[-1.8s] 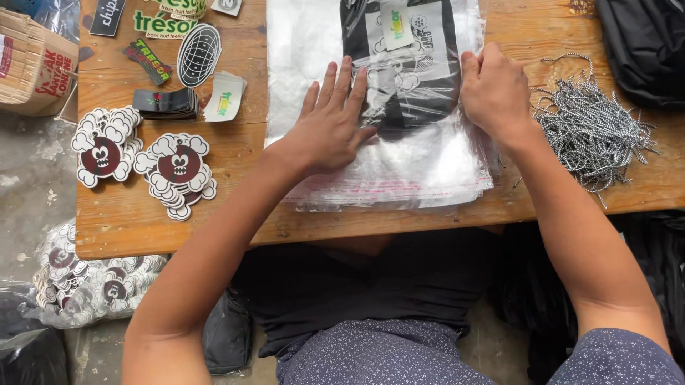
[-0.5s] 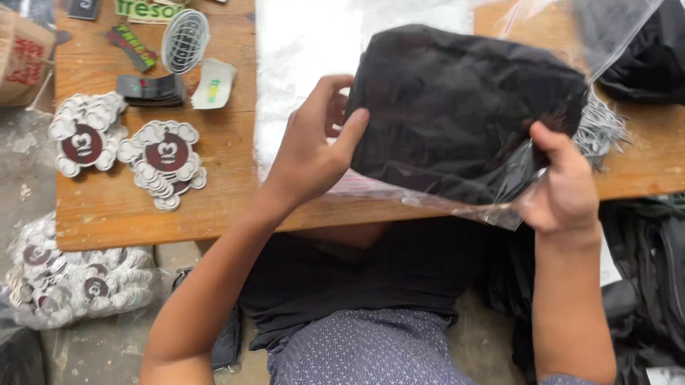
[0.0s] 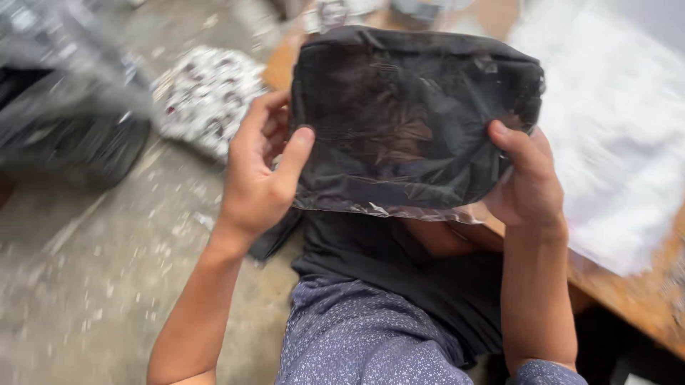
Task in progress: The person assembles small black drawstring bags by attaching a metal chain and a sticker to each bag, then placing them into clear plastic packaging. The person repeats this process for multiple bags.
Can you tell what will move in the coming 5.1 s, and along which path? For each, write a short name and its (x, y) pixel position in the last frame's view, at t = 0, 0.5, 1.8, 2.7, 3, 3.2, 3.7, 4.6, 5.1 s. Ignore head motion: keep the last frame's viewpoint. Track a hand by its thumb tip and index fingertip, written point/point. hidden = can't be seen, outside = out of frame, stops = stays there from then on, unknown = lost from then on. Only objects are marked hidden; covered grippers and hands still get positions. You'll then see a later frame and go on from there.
black pouch in clear plastic packaging: (413, 120) (137, 265) (232, 226) hidden hidden hidden hidden hidden (524, 203)
black pouch with white Gear 5 patch: hidden hidden hidden outside outside outside outside (665, 168) outside
left hand: (308, 132)/(302, 100) (112, 304)/(101, 300) (218, 251)/(201, 253) outside outside outside/(683, 384) outside (634, 127)/(629, 111) (633, 130)/(646, 121)
right hand: (493, 125)/(473, 94) (187, 214)/(190, 205) (261, 188)/(273, 174) outside outside outside outside outside (576, 193)/(654, 122)

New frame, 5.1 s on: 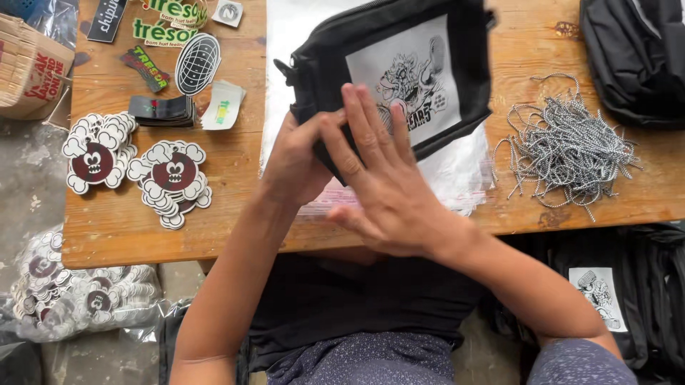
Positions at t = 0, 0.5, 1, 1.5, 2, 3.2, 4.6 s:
black pouch with white Gear 5 patch: (398, 83) (398, 59) (425, 66) (414, 57) hidden (372, 93) (372, 93)
thin silver chain string: hidden hidden hidden hidden hidden (551, 80) (342, 148)
left hand: (348, 112)/(356, 96) (349, 90)/(349, 57) (375, 106)/(368, 112) (368, 97)/(371, 94) (387, 220)/(402, 188) (527, 105)/(527, 111) (316, 160)/(330, 141)
right hand: (333, 200)/(346, 103) (457, 64)/(489, 34) (475, 28)/outside (460, 33)/(502, 2) unknown

